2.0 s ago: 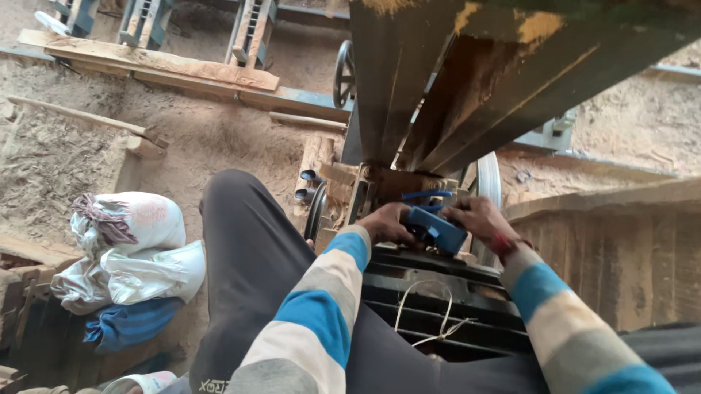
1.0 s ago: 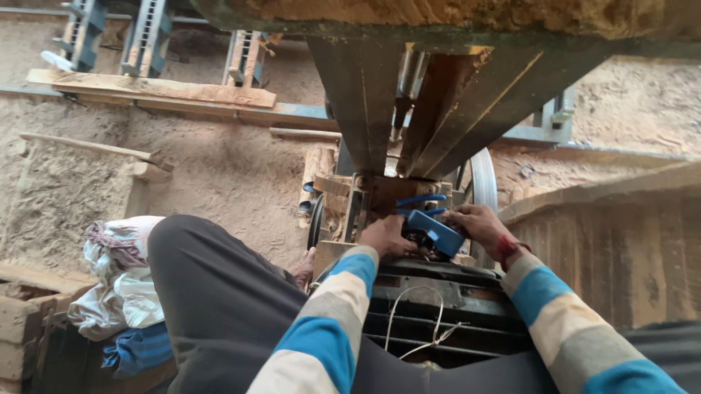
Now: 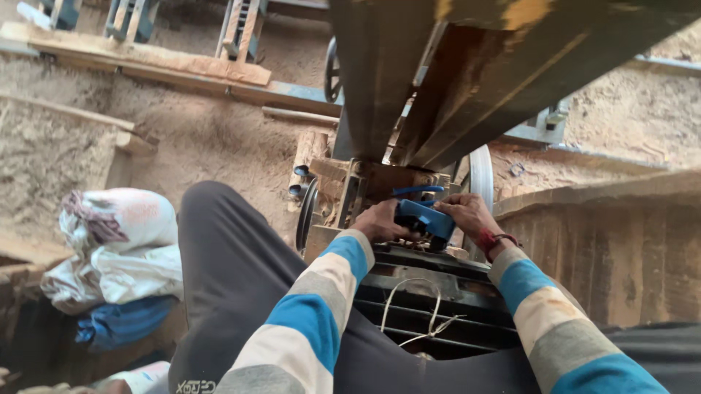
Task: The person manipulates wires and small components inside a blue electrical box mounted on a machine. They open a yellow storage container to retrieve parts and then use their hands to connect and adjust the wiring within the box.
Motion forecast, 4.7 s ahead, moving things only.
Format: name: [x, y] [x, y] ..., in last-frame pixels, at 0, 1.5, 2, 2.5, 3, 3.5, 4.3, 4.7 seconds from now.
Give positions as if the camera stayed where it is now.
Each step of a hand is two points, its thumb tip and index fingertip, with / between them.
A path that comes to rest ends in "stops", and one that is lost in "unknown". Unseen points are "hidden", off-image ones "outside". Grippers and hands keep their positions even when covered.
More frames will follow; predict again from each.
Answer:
blue electrical box cover: [426, 219] [427, 224] [440, 230] [438, 229] [434, 229] [430, 228] [425, 226] [422, 228]
left hand: [417, 238]/[399, 209] [417, 244]/[418, 206] [444, 223]/[431, 220] [442, 226]/[428, 227] [432, 222]/[422, 233] [434, 224]/[410, 213] [402, 230]/[392, 211] [414, 240]/[393, 237]
right hand: [438, 204]/[437, 208] [446, 228]/[439, 203] [458, 214]/[453, 217] [436, 210]/[438, 212] [436, 215]/[434, 214] [435, 211]/[434, 207] [436, 213]/[433, 212] [433, 214]/[430, 213]

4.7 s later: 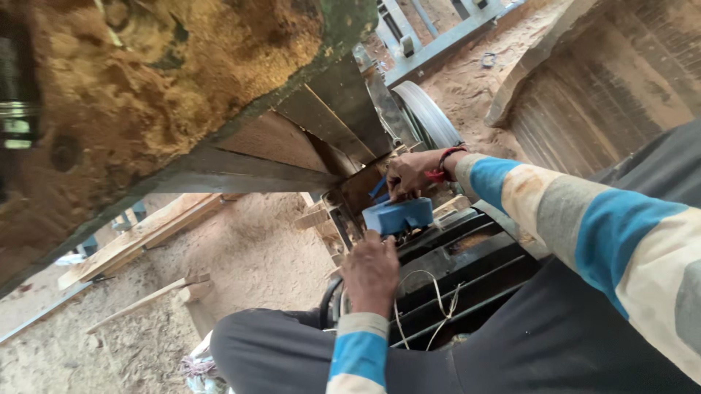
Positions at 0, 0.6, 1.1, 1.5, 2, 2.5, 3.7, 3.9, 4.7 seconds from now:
left hand: [392, 239]/[376, 248] [396, 225]/[394, 244] [383, 223]/[368, 238] [379, 232]/[379, 250] [373, 221]/[371, 193] [390, 230]/[384, 215] [399, 247]/[379, 213] [401, 244]/[384, 215] [392, 252]/[379, 219]
right hand: [396, 198]/[396, 197] [391, 202]/[397, 196] [399, 224]/[391, 199] [394, 226]/[390, 203] [387, 215]/[371, 211] [403, 209]/[385, 201] [385, 206]/[403, 204] [391, 206]/[398, 211] [390, 214]/[401, 210]

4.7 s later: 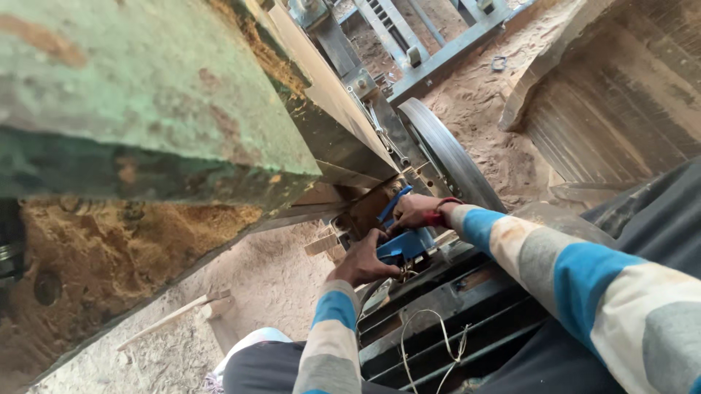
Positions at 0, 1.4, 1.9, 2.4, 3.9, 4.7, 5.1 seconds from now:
left hand: [397, 272]/[385, 237] [392, 215]/[392, 225] [389, 226]/[390, 221] [387, 226]/[390, 221] [403, 248]/[407, 234] [402, 258]/[402, 242] [396, 277]/[392, 245]
right hand: [395, 231]/[407, 225] [396, 229]/[397, 232] [399, 229]/[401, 227] [392, 225]/[399, 229] [395, 227]/[406, 222] [394, 238]/[409, 229] [396, 242]/[394, 236]

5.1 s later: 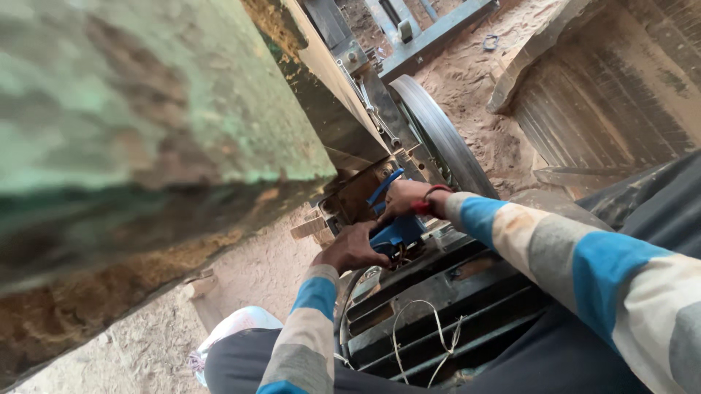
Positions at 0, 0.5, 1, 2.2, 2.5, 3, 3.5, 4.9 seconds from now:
blue electrical box cover: [398, 232] [396, 234] [399, 232] [399, 232] [401, 232] [400, 231] [400, 230] [374, 266]
left hand: [386, 267]/[382, 233] [384, 265]/[373, 219] [386, 260]/[377, 217] [386, 262]/[376, 217] [387, 261]/[374, 214] stops
right hand: [386, 230]/[384, 224] [389, 213]/[389, 213] [388, 218]/[395, 220] [384, 220]/[387, 219] [384, 223]/[395, 211] [385, 227]/[393, 215] [389, 215]/[401, 214] outside

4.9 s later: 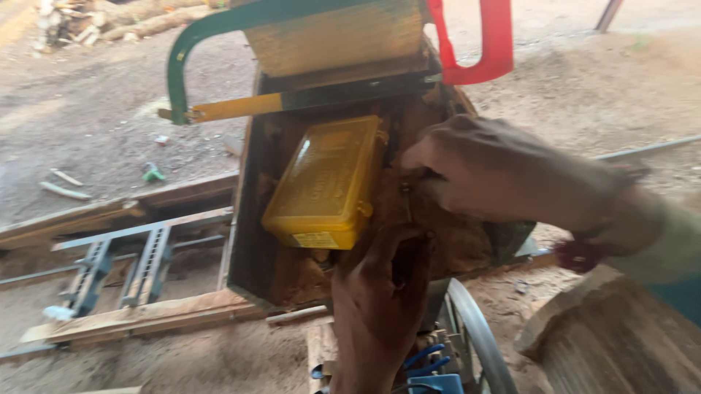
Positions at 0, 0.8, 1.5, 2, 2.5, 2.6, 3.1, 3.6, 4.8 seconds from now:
blue electrical box cover: [435, 384] [435, 384] [435, 384] [435, 384] [435, 384] [435, 384] [446, 362] [459, 360] [449, 371]
long brass-colored bolt: [407, 202] hidden hidden hidden [471, 327] [464, 328] [446, 330] [430, 347] [423, 356]
left hand: [429, 241]/[421, 228] [406, 228]/[413, 223] [411, 228]/[413, 231] [419, 275]/[425, 272] [416, 348]/[402, 337] [414, 339]/[403, 333] [432, 371]/[424, 367] outside/[420, 346] [429, 387]/[416, 350]
right hand: [436, 183]/[409, 163] [424, 195]/[431, 171] [410, 181]/[410, 155] [427, 167]/[428, 150] [477, 305]/[477, 301] [466, 322]/[469, 319] [458, 325]/[463, 323] [434, 334]/[439, 328] [425, 353]/[428, 343]

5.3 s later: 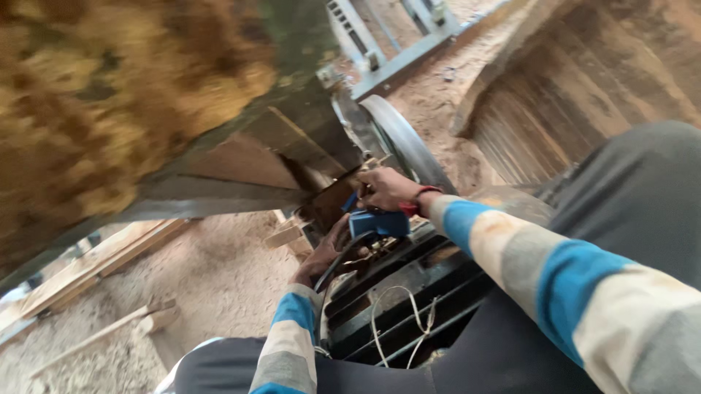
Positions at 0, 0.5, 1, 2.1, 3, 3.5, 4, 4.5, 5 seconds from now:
thick black cable: [333, 264] [336, 259] [335, 262] [343, 259] stops
left hand: [363, 250]/[351, 212] [368, 249]/[357, 210] [371, 251]/[359, 214] [372, 252]/[351, 212] [376, 256]/[365, 216] stops
right hand: [361, 204]/[362, 190] [360, 207]/[359, 197] [356, 208]/[361, 195] [361, 202]/[370, 197] [362, 210]/[373, 202] [363, 212]/[382, 206] [365, 196]/[371, 203] [378, 206]/[361, 210] [369, 211]/[368, 210]

